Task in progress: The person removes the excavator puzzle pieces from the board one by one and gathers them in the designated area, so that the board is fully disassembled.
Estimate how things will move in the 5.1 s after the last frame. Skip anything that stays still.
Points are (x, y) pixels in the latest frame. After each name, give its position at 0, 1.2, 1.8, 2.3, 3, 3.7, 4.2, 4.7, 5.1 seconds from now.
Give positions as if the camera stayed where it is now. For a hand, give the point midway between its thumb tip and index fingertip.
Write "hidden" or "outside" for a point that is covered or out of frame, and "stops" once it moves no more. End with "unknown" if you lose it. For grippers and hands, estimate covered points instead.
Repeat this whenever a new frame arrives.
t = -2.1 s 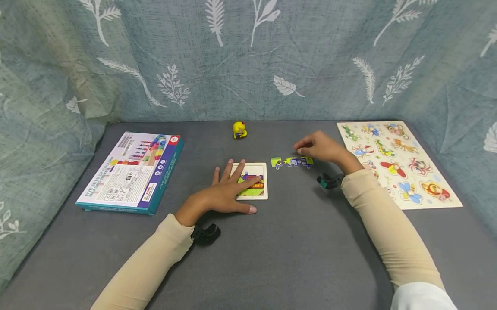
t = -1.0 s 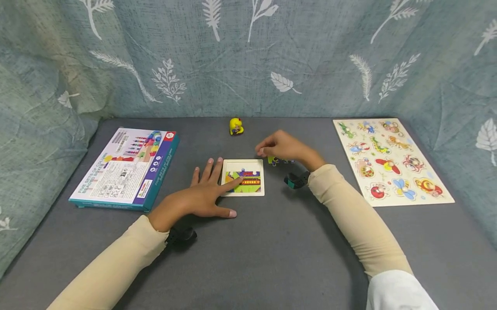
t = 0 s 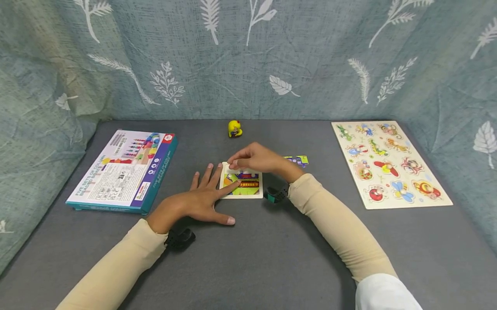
green and orange puzzle piece: (231, 177) (231, 177) (231, 177) (230, 177) (230, 176) (237, 173) (249, 168) (257, 168) (263, 168)
right hand: (223, 162) (221, 164) (219, 163) (215, 168) (219, 170) (226, 166) (235, 161) (242, 161) (247, 161)

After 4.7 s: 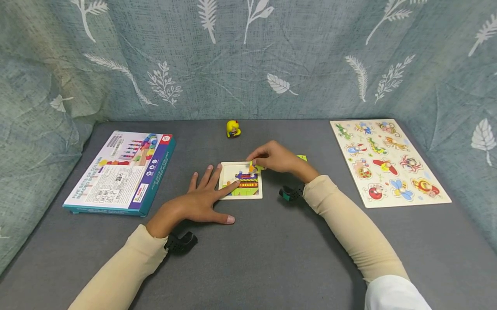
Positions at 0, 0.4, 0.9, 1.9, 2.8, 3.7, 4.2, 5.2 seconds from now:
green and orange puzzle piece: (256, 168) (262, 168) (268, 171) (272, 174) stops
right hand: (241, 160) (246, 161) (254, 164) (256, 168) (257, 164) (246, 161) (238, 162) (229, 165)

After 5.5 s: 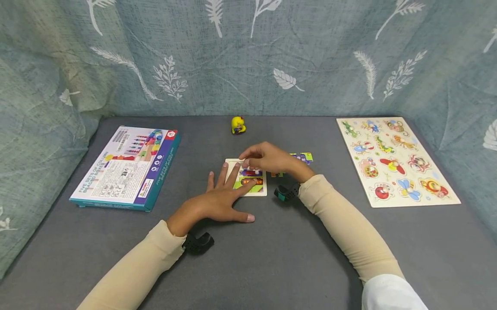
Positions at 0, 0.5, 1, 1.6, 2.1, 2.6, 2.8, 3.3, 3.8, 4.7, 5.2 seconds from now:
purple and orange puzzle piece: (245, 174) (245, 174) (245, 172) (245, 171) (250, 165) (259, 160) (265, 163) (276, 162) (284, 164) (292, 169) (293, 169)
right hand: (234, 160) (233, 161) (233, 165) (233, 165) (239, 159) (247, 153) (253, 155) (265, 156) (274, 157) (280, 162) (281, 162)

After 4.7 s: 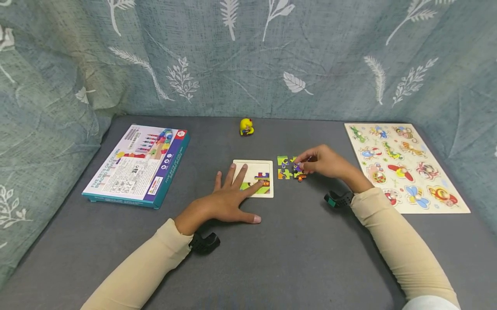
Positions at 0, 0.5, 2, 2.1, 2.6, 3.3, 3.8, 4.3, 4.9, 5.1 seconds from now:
right hand: (287, 164) (288, 165) (288, 162) (289, 160) (285, 159) (270, 156) (257, 159) (254, 161) (250, 161) (250, 161)

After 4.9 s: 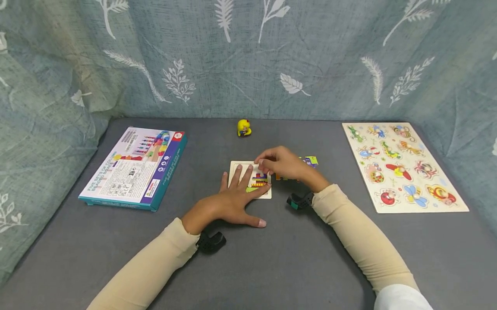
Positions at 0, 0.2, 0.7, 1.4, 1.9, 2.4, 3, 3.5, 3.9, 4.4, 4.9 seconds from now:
purple and green striped puzzle piece: (261, 177) (261, 177) (261, 177) (261, 176) (265, 177) (263, 177) (264, 173) (268, 170) (267, 168) (277, 166) (287, 167)
right hand: (248, 162) (248, 162) (243, 164) (245, 167) (251, 167) (251, 173) (254, 167) (256, 163) (256, 162) (265, 160) (276, 161)

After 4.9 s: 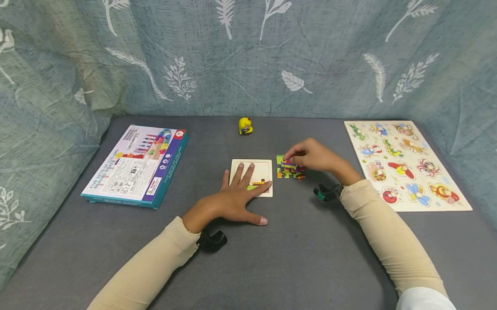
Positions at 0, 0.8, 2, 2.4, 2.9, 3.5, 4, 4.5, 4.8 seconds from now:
purple and green striped puzzle piece: (289, 165) (307, 168) (312, 170) stops
right hand: (277, 159) (294, 162) (298, 165) (297, 162) (287, 151) (267, 154) (252, 161) (239, 167) (235, 171)

